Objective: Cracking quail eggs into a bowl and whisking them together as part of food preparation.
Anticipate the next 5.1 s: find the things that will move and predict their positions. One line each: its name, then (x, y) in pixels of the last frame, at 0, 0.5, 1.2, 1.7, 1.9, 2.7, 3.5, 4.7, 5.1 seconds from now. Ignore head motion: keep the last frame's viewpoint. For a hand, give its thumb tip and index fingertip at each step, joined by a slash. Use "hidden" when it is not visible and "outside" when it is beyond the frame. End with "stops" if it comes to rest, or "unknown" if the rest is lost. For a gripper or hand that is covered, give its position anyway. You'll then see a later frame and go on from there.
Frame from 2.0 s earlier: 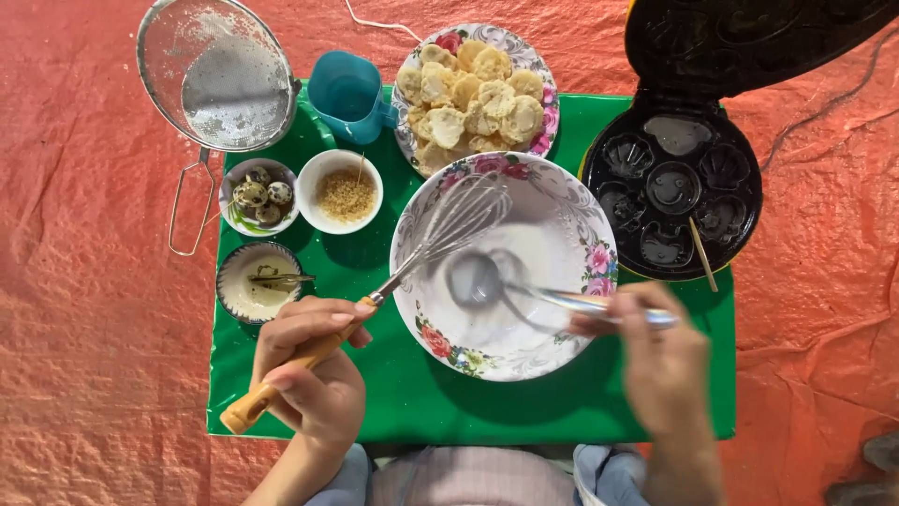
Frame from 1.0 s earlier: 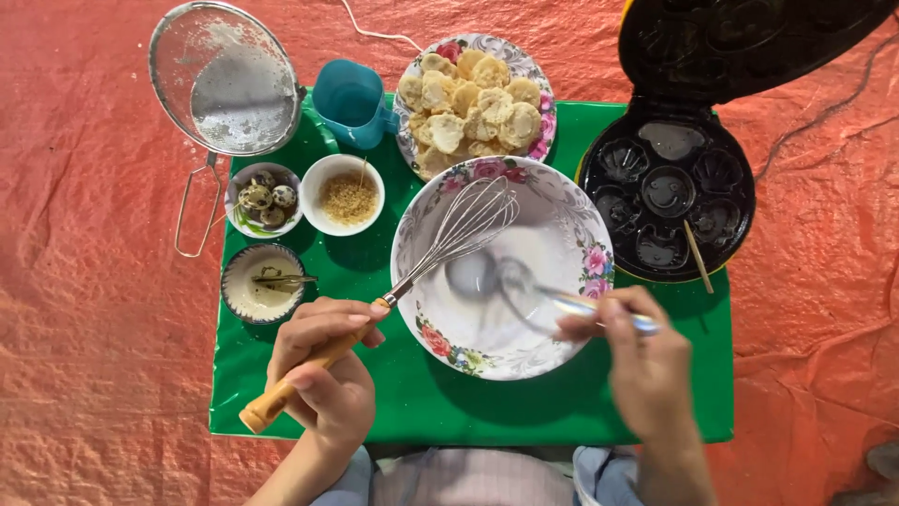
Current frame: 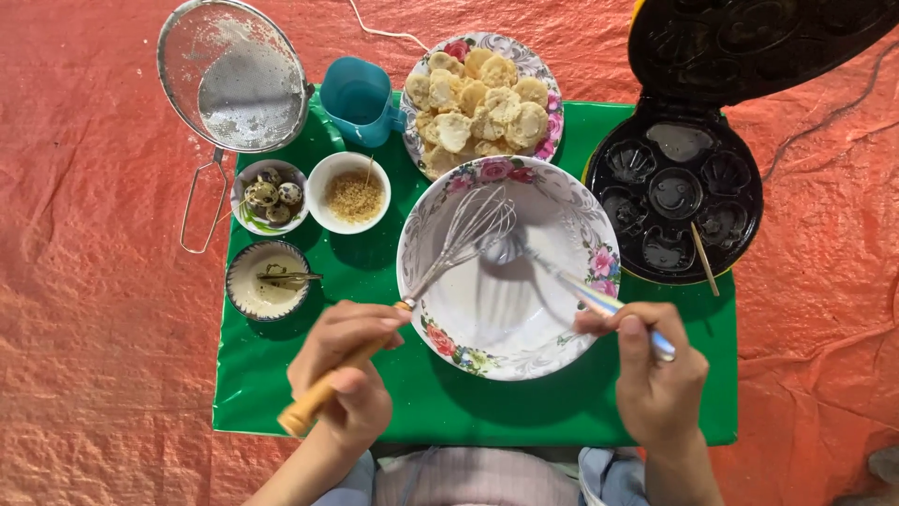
wire whisk with wooden handle: (407, 302) (411, 303) (388, 262) (393, 262) (395, 261) (404, 262) (401, 273) (402, 211) (432, 248)
metal ladle: (573, 285) (584, 280) (607, 279) (606, 279) (606, 278) (613, 300) (615, 346) (574, 331) (515, 327)
large floral mixing bowl: (508, 267) (508, 267) (508, 267) (508, 267) (510, 268) (525, 281) (523, 288) (513, 260) (513, 260)
left hand: (345, 382)/(390, 329) (364, 372)/(400, 325) (371, 260)/(348, 250) (400, 258)/(390, 237) (403, 258)/(400, 234) (417, 254)/(417, 229) (419, 261)/(425, 236) (394, 209)/(388, 176) (424, 289)/(393, 202)
right hand: (631, 319)/(615, 326) (652, 318)/(631, 319) (683, 329)/(660, 328) (668, 335)/(647, 327) (659, 339)/(636, 319) (675, 380)/(643, 355) (679, 412)/(655, 397) (644, 357)/(613, 365) (532, 394)/(525, 373)

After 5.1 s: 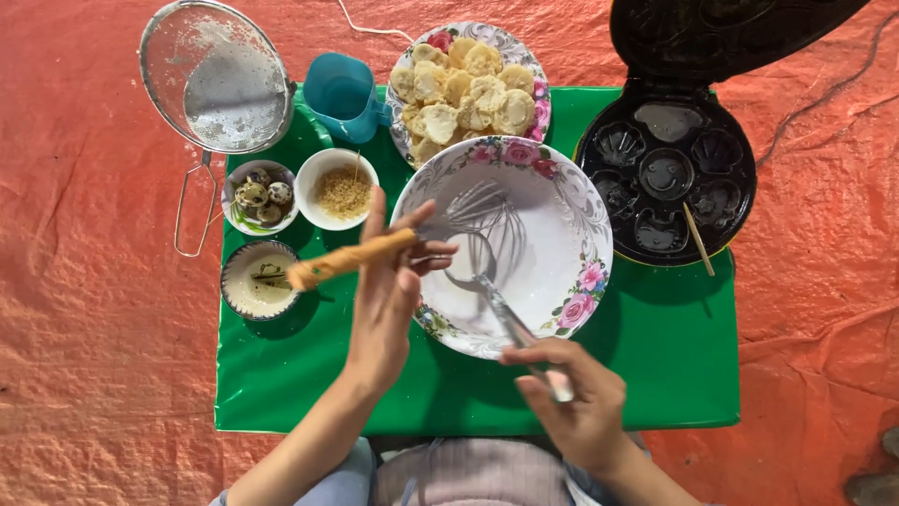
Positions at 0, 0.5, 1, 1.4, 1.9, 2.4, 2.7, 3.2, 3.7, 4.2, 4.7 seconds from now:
wire whisk with wooden handle: (414, 235) (464, 267) (478, 281) (552, 266) (623, 277) (594, 283) (595, 285) (592, 287) (606, 289) (584, 252) (576, 247)
metal ladle: (504, 312) (472, 311) (460, 298) (446, 302) (416, 266) (435, 253) stops
left hand: (406, 275)/(375, 191) (532, 390)/(450, 232) (502, 333)/(487, 253) (468, 331)/(461, 254) (389, 256)/(411, 240) (422, 262)/(422, 235) (412, 274)/(427, 264) stops
right hand: (523, 378)/(516, 357) (475, 364)/(469, 347) (480, 422)/(544, 320) (578, 310)/(570, 283) (678, 303)/(662, 293) (651, 314)/(686, 290) (660, 330)/(664, 313) (658, 335)/(661, 319) (684, 335)/(685, 323) (676, 309)/(708, 277) (653, 288)/(676, 246)

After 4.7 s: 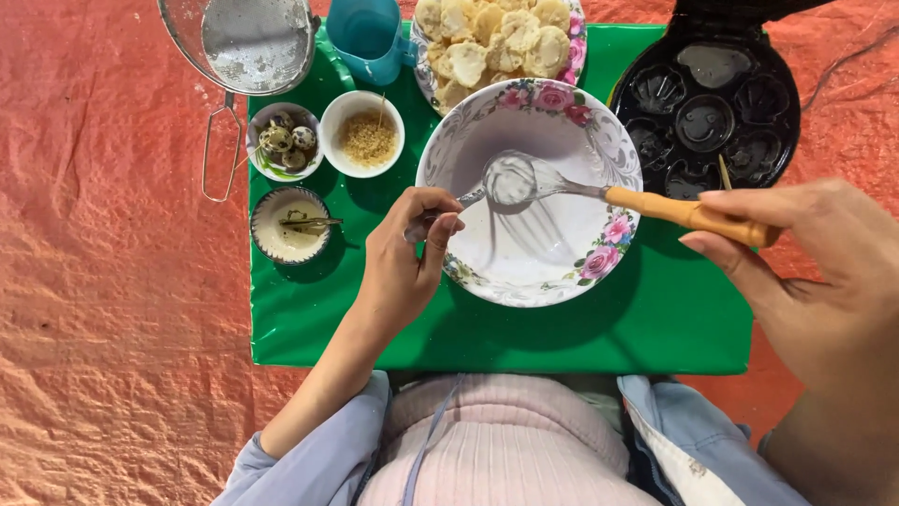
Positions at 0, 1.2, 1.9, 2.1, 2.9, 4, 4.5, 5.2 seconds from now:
wire whisk with wooden handle: (611, 195) (617, 206) (621, 233) (625, 228) (626, 215) (615, 199) (604, 200) (647, 216)
right hand: (686, 237)/(715, 196) (687, 247)/(711, 226) (694, 287)/(715, 270) (704, 282)/(724, 257) (664, 218)/(659, 218) (646, 200)/(633, 203) (628, 205)/(624, 205) (692, 226)/(692, 230)

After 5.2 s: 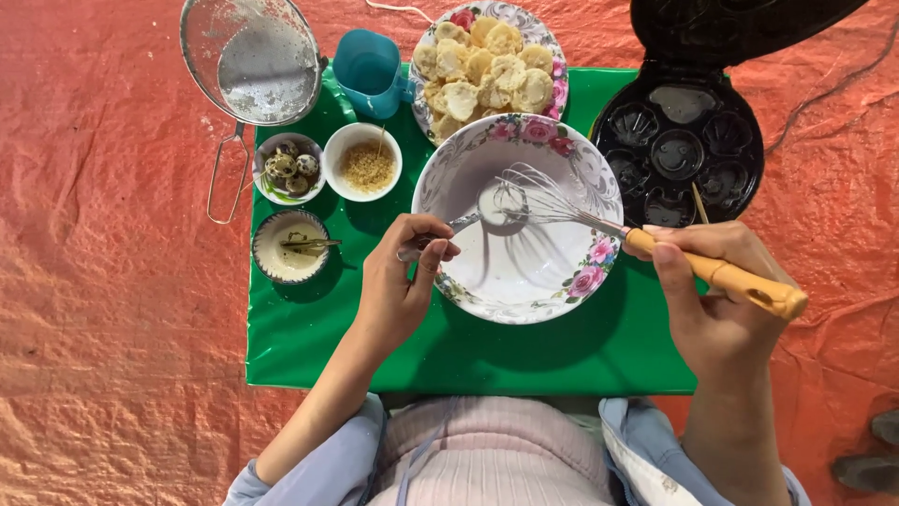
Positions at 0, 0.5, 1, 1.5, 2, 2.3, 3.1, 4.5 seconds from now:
wire whisk with wooden handle: (625, 235) (617, 242) (664, 249) (664, 253) (649, 256) (646, 257) (583, 247) (414, 241)
metal ladle: (459, 225) (461, 224) (458, 219) (456, 217) (481, 215) (489, 227) (494, 274) (621, 266)
left hand: (439, 240)/(446, 237) (440, 240)/(446, 234) (423, 226)/(436, 228) (421, 232)/(434, 230) (473, 269)/(476, 251) (494, 298)/(489, 279) (498, 297)/(496, 276) (411, 230)/(408, 222)
right hand: (665, 242)/(666, 247) (654, 246)/(650, 252) (709, 255)/(713, 261) (717, 255)/(711, 264) (722, 264)/(698, 269) (714, 266)/(695, 269) (599, 273)/(598, 269) (638, 265)/(627, 267)

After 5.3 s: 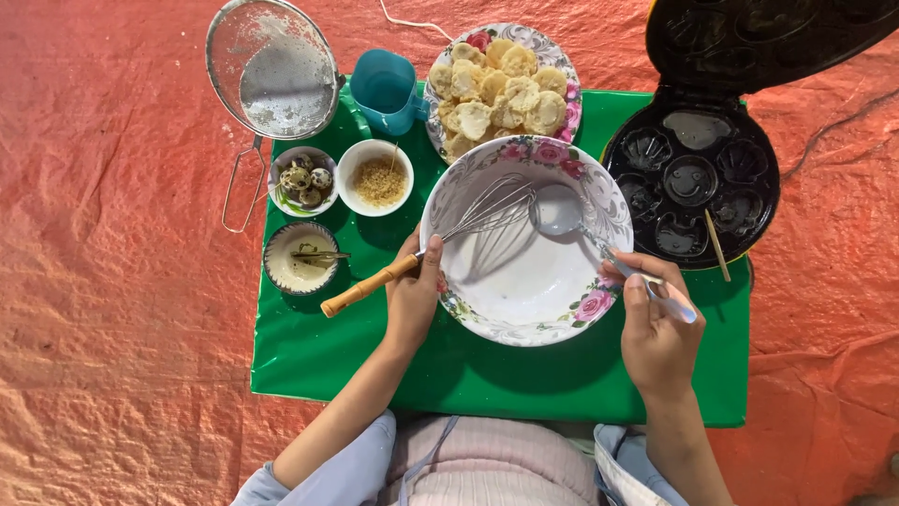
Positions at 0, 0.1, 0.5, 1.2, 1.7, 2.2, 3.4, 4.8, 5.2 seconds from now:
wire whisk with wooden handle: (428, 250) (427, 247) (427, 236) (416, 229) (422, 228) (418, 221) (416, 216) stops
metal ladle: (611, 257) (609, 254) (613, 259) (608, 267) (594, 319) (587, 306) (612, 291) (605, 285) (596, 304)
left hand: (438, 238)/(435, 224) (434, 232)/(428, 215) (438, 221)/(431, 208) (430, 220)/(426, 193) (441, 220)/(440, 180) (437, 211)/(440, 179) (436, 206)/(435, 170) (438, 205)/(441, 175) (441, 203)/(447, 170)
right hand: (635, 270)/(613, 263) (641, 275)/(619, 260) (644, 285)/(619, 269) (649, 297)/(627, 282) (627, 339)/(604, 334) (613, 335)/(591, 335) (663, 327)/(638, 320) (620, 321)/(605, 312) (626, 300)/(602, 311)

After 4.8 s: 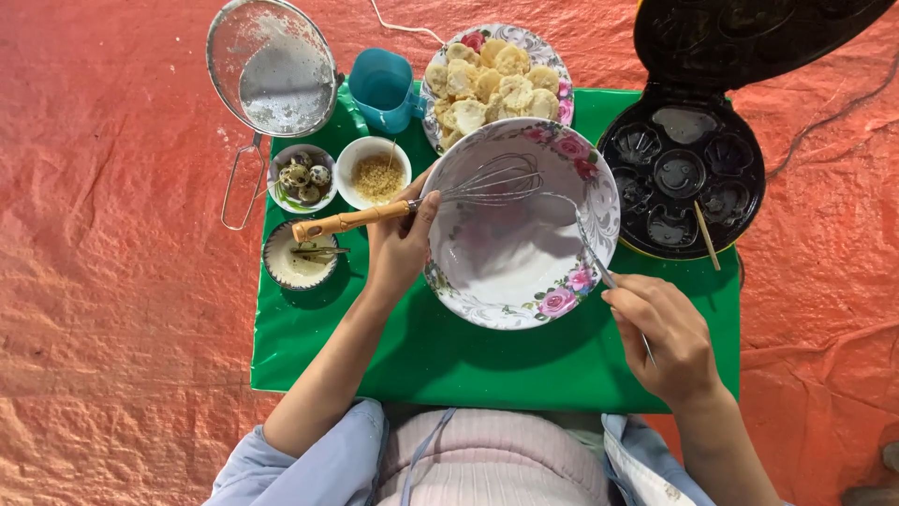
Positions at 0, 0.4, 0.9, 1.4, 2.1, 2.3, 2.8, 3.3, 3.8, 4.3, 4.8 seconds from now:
wire whisk with wooden handle: (417, 204) (420, 205) (418, 204) (419, 202) (421, 191) (417, 193) (431, 214) (425, 223) (435, 248) (497, 276) (515, 301)
metal ladle: (600, 270) (591, 290) (594, 273) (587, 289) (645, 264) (653, 249) (621, 223) (608, 230) (547, 255) (511, 277) (519, 272)
left hand: (436, 196)/(439, 167) (439, 193)/(444, 161) (438, 198)/(443, 167) (442, 194)/(447, 161) (438, 183)/(441, 163) (433, 186)/(433, 163) (418, 187)/(430, 173) (405, 190)/(441, 191) (457, 235)/(475, 219) (536, 295)/(545, 249) (547, 328)/(549, 289)
right hand: (615, 304)/(600, 295) (620, 285)/(597, 297) (616, 309)/(600, 303) (623, 283)/(598, 297) (705, 263)/(683, 279) (717, 248)/(693, 263) (670, 236)/(648, 241) (628, 254)/(611, 255) (563, 271)/(553, 269) (489, 327)/(504, 316) (540, 321)/(540, 296)

